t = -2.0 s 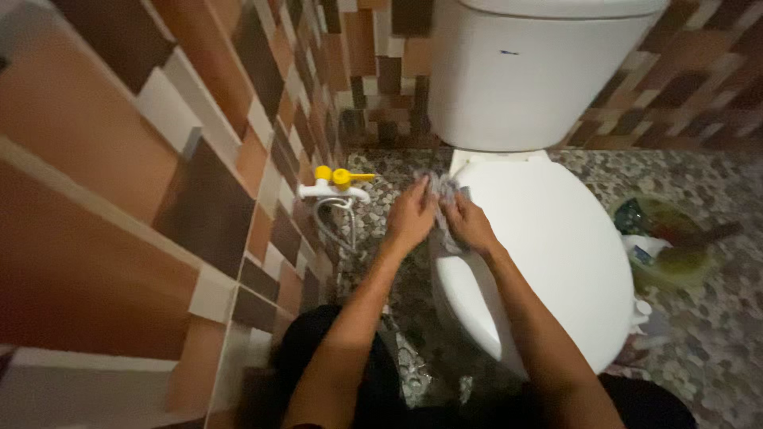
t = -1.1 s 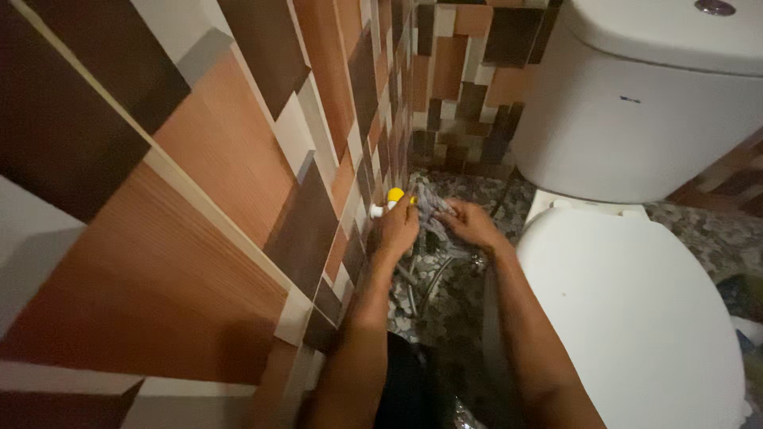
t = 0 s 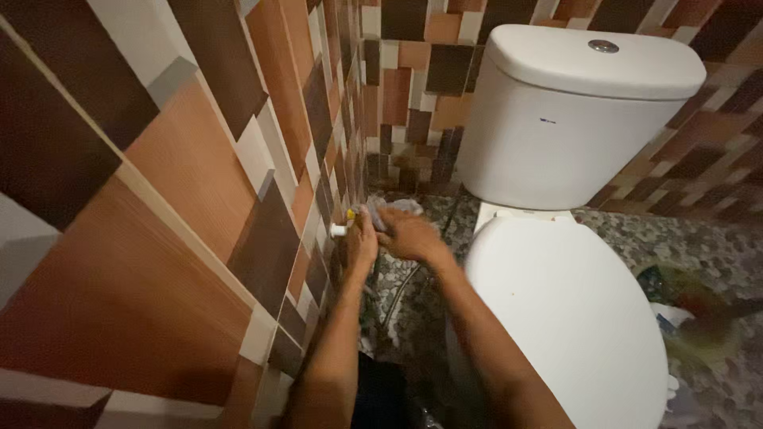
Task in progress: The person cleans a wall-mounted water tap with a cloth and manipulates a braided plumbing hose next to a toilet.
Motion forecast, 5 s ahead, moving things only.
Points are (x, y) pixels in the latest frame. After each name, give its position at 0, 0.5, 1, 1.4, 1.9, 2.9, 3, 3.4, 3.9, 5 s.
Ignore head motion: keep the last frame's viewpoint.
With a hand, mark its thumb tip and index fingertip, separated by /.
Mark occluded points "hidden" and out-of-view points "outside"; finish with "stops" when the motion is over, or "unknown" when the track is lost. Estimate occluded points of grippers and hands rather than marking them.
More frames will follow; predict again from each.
grey cloth: (387, 211) (376, 217) (390, 226) (384, 224) (404, 191) (397, 233) (403, 234) (385, 244) (390, 246) (391, 259)
left hand: (364, 210)/(375, 220) (367, 213)/(345, 205) (375, 219)/(370, 219) (374, 214)/(369, 207) (359, 212)/(367, 226) (376, 210)/(381, 212) (374, 211)/(378, 206) (375, 212)/(373, 205) (374, 214)/(374, 208) (367, 242)/(347, 241)
right hand: (378, 237)/(378, 205) (385, 247)/(377, 223) (397, 231)/(391, 209) (384, 230)/(392, 220) (413, 205)/(418, 182) (403, 229)/(405, 224) (411, 229)/(411, 225) (386, 245)/(387, 234) (395, 249)/(396, 230) (403, 245)/(408, 243)

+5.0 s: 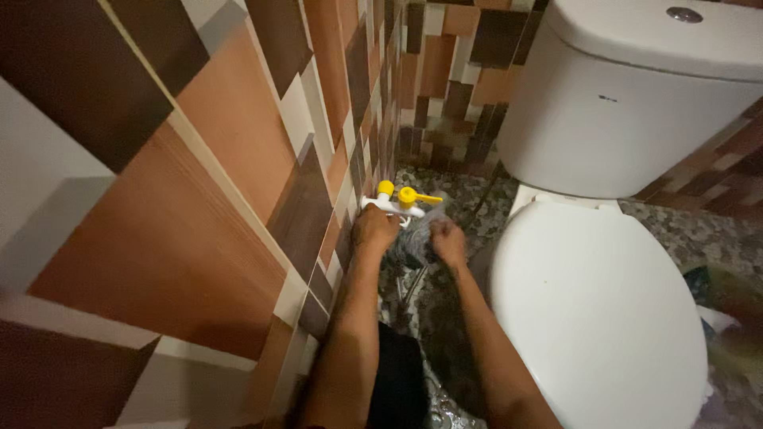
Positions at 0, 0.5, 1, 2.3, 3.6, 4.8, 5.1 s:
grey cloth: (418, 236) (412, 248) (414, 255) (448, 230) (451, 233) (439, 221) (438, 204)
braided metal hose: (412, 286) (412, 286) (412, 286) (412, 288) (430, 280) (412, 257) (412, 257)
left hand: (397, 217)/(376, 214) (406, 225)/(392, 218) (395, 228)/(390, 218) (418, 247)/(417, 238) (442, 220)/(436, 219) (392, 216)/(381, 213) (379, 205)/(376, 196)
right hand: (432, 223)/(437, 221) (417, 237)/(422, 241) (424, 243)/(423, 243) (458, 230)/(447, 230) (462, 221)/(457, 229) (438, 224)/(441, 207) (441, 199)/(450, 187)

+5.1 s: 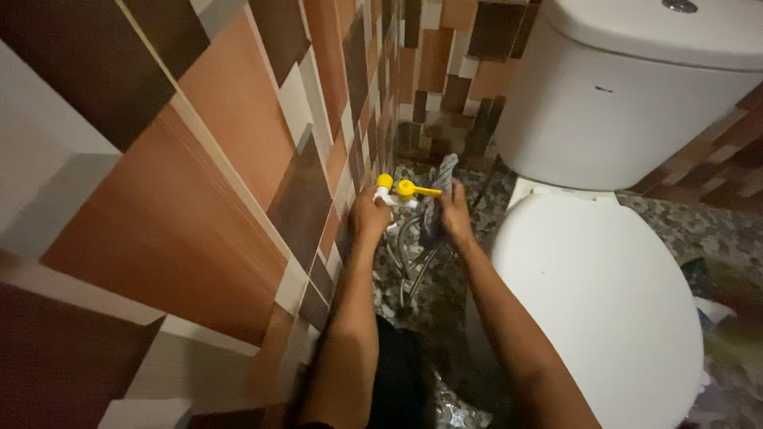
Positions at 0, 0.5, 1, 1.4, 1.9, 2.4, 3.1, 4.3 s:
grey cloth: (439, 197) (392, 162) (393, 173) (392, 174) (391, 175) (389, 173) (387, 170) (385, 176)
left hand: (379, 198)/(377, 190) (383, 168)/(375, 144) (393, 184)/(388, 184) (390, 177)/(386, 181) (392, 187)/(385, 187) (390, 177)/(387, 172) (384, 181)/(383, 183) (390, 192)/(383, 189)
right hand: (442, 192)/(450, 180) (408, 169)/(403, 162) (420, 158)/(410, 157) (425, 230)/(417, 210) (433, 231)/(428, 223) stops

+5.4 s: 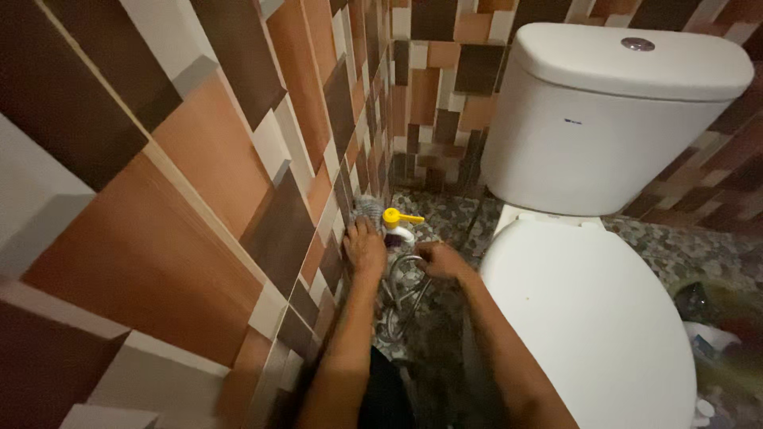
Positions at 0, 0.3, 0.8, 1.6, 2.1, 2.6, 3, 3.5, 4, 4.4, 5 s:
grey cloth: (368, 211) (366, 218) (367, 223) (370, 230) (368, 229) (366, 229) (376, 232) (386, 238) (388, 252) (401, 259) (387, 249)
braided metal hose: (404, 281) (406, 271) (398, 268) (397, 276) (394, 279) (376, 278) (369, 281) (380, 293) (364, 294) stops
left hand: (379, 236)/(365, 220) (378, 239)/(371, 228) (379, 243)/(357, 228) (380, 245)/(370, 249) (381, 248)/(369, 253) (379, 246)/(367, 251) (385, 247)/(368, 251) (398, 270)/(393, 265) (366, 226)/(367, 234) (378, 242)/(370, 247) (377, 236)/(373, 249)
right hand: (417, 264)/(416, 258) (419, 262)/(418, 254) (421, 264)/(420, 255) (420, 264)/(418, 254) (420, 266)/(418, 257) (415, 263)/(412, 252) (412, 266)/(409, 253) (408, 255)/(408, 251) (400, 278)/(391, 264) (422, 262)/(432, 246) (381, 259)/(390, 240)

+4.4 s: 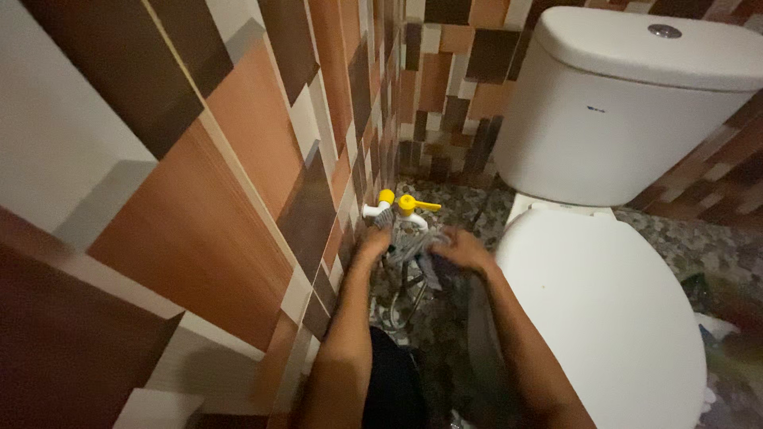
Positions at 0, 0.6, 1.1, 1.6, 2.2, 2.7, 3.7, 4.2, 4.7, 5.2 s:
grey cloth: (411, 244) (399, 234) (395, 246) (392, 244) (389, 249) (393, 244) (393, 255) (395, 234) (389, 240) (386, 237)
left hand: (388, 227)/(379, 231) (388, 221)/(382, 234) (385, 217)/(373, 226) (386, 216)/(377, 224) (383, 211)/(377, 227) (383, 212)/(373, 226) (388, 211)/(381, 223) (385, 213)/(378, 231) (372, 209)/(375, 218) (370, 207)/(378, 216)
right hand: (434, 248)/(444, 232) (394, 243)/(404, 225) (391, 234)/(397, 227) (391, 229)/(400, 229) (395, 237)/(399, 231) (388, 247)/(388, 233) (394, 240)/(393, 223) (406, 244)/(400, 224) (393, 259)/(385, 239) (382, 246)/(381, 227)

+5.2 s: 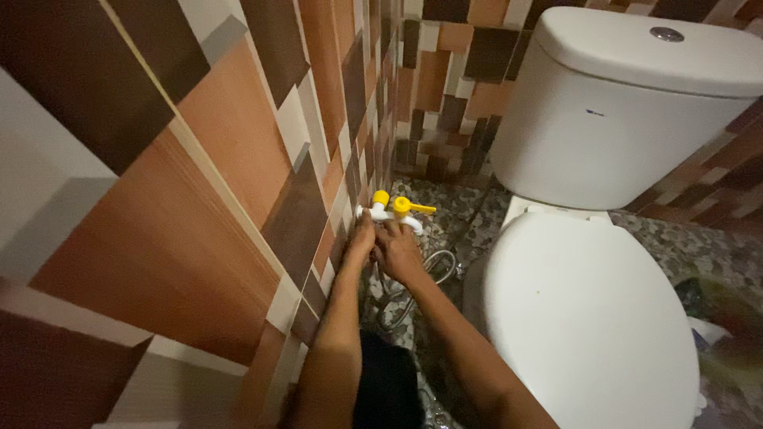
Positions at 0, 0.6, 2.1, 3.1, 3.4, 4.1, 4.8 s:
grey cloth: (380, 238) (382, 260) (402, 280) (404, 231) (400, 228) (405, 229) (397, 238)
left hand: (364, 208)/(373, 216) (384, 210)/(382, 217) (392, 223)/(358, 222) (400, 240)/(386, 217) (391, 252)/(386, 219) (398, 239)/(385, 237) (388, 221)/(383, 196)
right hand: (376, 249)/(374, 229) (390, 226)/(380, 226) (392, 248)/(389, 231) (405, 236)/(412, 220) (404, 230)/(405, 220) (407, 245)/(405, 227) (402, 231)/(401, 204)

